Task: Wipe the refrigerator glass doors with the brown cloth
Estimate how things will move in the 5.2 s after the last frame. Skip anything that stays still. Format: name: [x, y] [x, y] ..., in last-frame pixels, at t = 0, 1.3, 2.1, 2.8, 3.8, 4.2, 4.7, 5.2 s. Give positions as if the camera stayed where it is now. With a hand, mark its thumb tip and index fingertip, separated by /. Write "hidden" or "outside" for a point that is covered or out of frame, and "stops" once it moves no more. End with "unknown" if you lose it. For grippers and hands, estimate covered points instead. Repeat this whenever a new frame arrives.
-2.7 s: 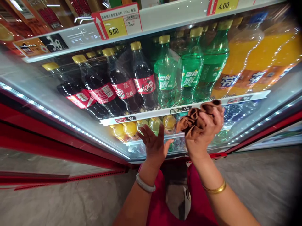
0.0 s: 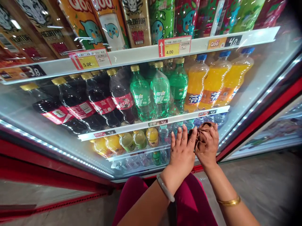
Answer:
brown cloth: [203, 132] [253, 115] [248, 110] [246, 91] [200, 84] [169, 91] [147, 74] [121, 41]
left hand: [192, 148]/[195, 130] [231, 157]/[230, 128] [231, 131]/[243, 111] [214, 109]/[224, 78] [178, 117]/[181, 74] [181, 138]/[184, 95] [159, 113]/[161, 81] [134, 92]/[127, 44]
right hand: [196, 139]/[201, 131] [242, 115]/[266, 103] [237, 120]/[247, 109] [236, 96]/[257, 78] [198, 89]/[206, 61] [170, 111]/[172, 82] [154, 106]/[153, 74] [136, 86]/[116, 29]

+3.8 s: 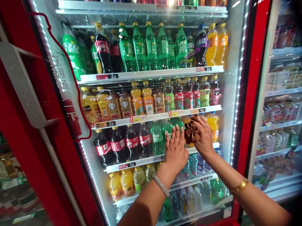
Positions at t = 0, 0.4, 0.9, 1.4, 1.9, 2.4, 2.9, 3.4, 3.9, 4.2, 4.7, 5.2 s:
brown cloth: [191, 131] [178, 134] [169, 128] [162, 120] [161, 126] [162, 128] [162, 139] [153, 148] [136, 137] [145, 156] [129, 128] [127, 159]
left hand: [184, 148]/[182, 128] [188, 164]/[185, 136] [174, 145]/[175, 131] [164, 135]/[165, 121] [152, 132]/[154, 118] [153, 132]/[157, 118] [153, 142]/[156, 130] [146, 152]/[147, 139] [129, 144]/[128, 131] [139, 160]/[138, 146] [122, 134]/[122, 120] [123, 163]/[121, 149]
right hand: [191, 133]/[191, 123] [179, 144]/[179, 131] [171, 141]/[173, 129] [165, 133]/[164, 120] [159, 136]/[158, 121] [158, 135]/[162, 120] [159, 145]/[161, 131] [151, 155]/[152, 141] [134, 146]/[135, 132] [144, 162]/[144, 148] [127, 135]/[127, 120] [130, 164]/[126, 153]

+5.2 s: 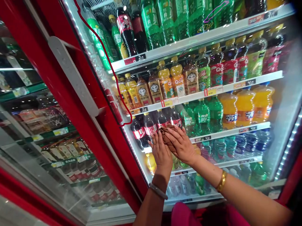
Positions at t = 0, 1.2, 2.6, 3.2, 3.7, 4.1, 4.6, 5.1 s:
brown cloth: [168, 139] [158, 128] [161, 94] [164, 106] [171, 108] [174, 99] [172, 92] [168, 96]
left hand: [163, 143]/[159, 130] [178, 147]/[169, 129] [168, 101]/[166, 93] [172, 118]/[174, 110] [178, 116]/[177, 108] [185, 102]/[180, 97] [181, 96]/[177, 90] [175, 107]/[174, 99]
right hand: [170, 143]/[166, 133] [164, 137]/[158, 127] [184, 99]/[179, 86] [185, 100]/[179, 86] [187, 97]/[187, 80] [189, 96]/[187, 79] stops

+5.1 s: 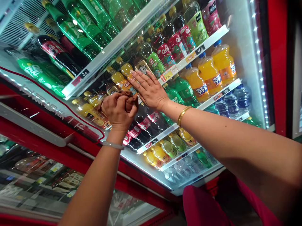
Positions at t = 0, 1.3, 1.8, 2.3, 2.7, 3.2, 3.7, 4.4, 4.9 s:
brown cloth: [122, 102] [140, 123] [152, 136] [157, 136] [149, 129] [145, 125] [149, 132] [154, 135] [157, 138]
left hand: [135, 108]/[130, 102] [150, 124]/[145, 119] [164, 139]/[162, 133] [167, 137]/[163, 133] [160, 129]/[155, 126] [155, 126]/[150, 124] [159, 133]/[154, 129] [163, 134]/[158, 131] [167, 140]/[164, 137]
right hand: [140, 93]/[129, 80] [151, 111]/[143, 100] [157, 116]/[148, 105] [157, 116]/[149, 105] [157, 117]/[150, 106] [157, 117]/[151, 105] [158, 117]/[152, 105] [159, 119]/[152, 106] [160, 118]/[153, 106]

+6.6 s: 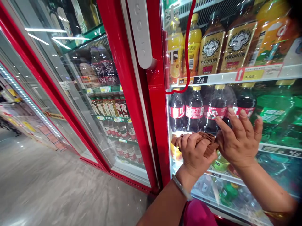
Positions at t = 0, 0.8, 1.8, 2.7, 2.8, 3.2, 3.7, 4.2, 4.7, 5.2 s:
brown cloth: [200, 141] [202, 125] [202, 138] [206, 130] [205, 133] [201, 128] [222, 137] [253, 115] [257, 135] [261, 156]
left hand: [212, 144]/[207, 140] [210, 131]/[207, 126] [211, 142]/[211, 138] [214, 135]/[214, 130] [212, 138]/[213, 133] [209, 133]/[208, 126] [205, 140]/[222, 129] [224, 151]/[212, 129] [229, 160]/[211, 135] [239, 179]/[223, 151]
right hand: [216, 132]/[218, 120] [216, 129]/[219, 117] [218, 130]/[220, 118] [222, 132]/[226, 119] [222, 132]/[224, 119] [217, 131]/[224, 120] [226, 168]/[224, 143] [244, 118]/[252, 105] [249, 137]/[255, 129] [254, 153]/[261, 145]

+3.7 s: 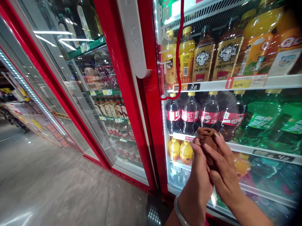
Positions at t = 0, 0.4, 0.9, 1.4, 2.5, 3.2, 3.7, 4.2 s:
brown cloth: [208, 142] [234, 123] [241, 141] [245, 160] hidden [252, 163] [277, 166] hidden
left hand: [192, 144]/[209, 134] [207, 155]/[201, 134] [216, 163]/[202, 139] [226, 181]/[213, 154] [231, 171]/[218, 149] [230, 169]/[224, 150] [229, 168]/[224, 151] [233, 168]/[225, 151]
right hand: [210, 170]/[208, 148] [228, 126]/[232, 115] [234, 142]/[238, 136] [240, 157]/[245, 150] unknown

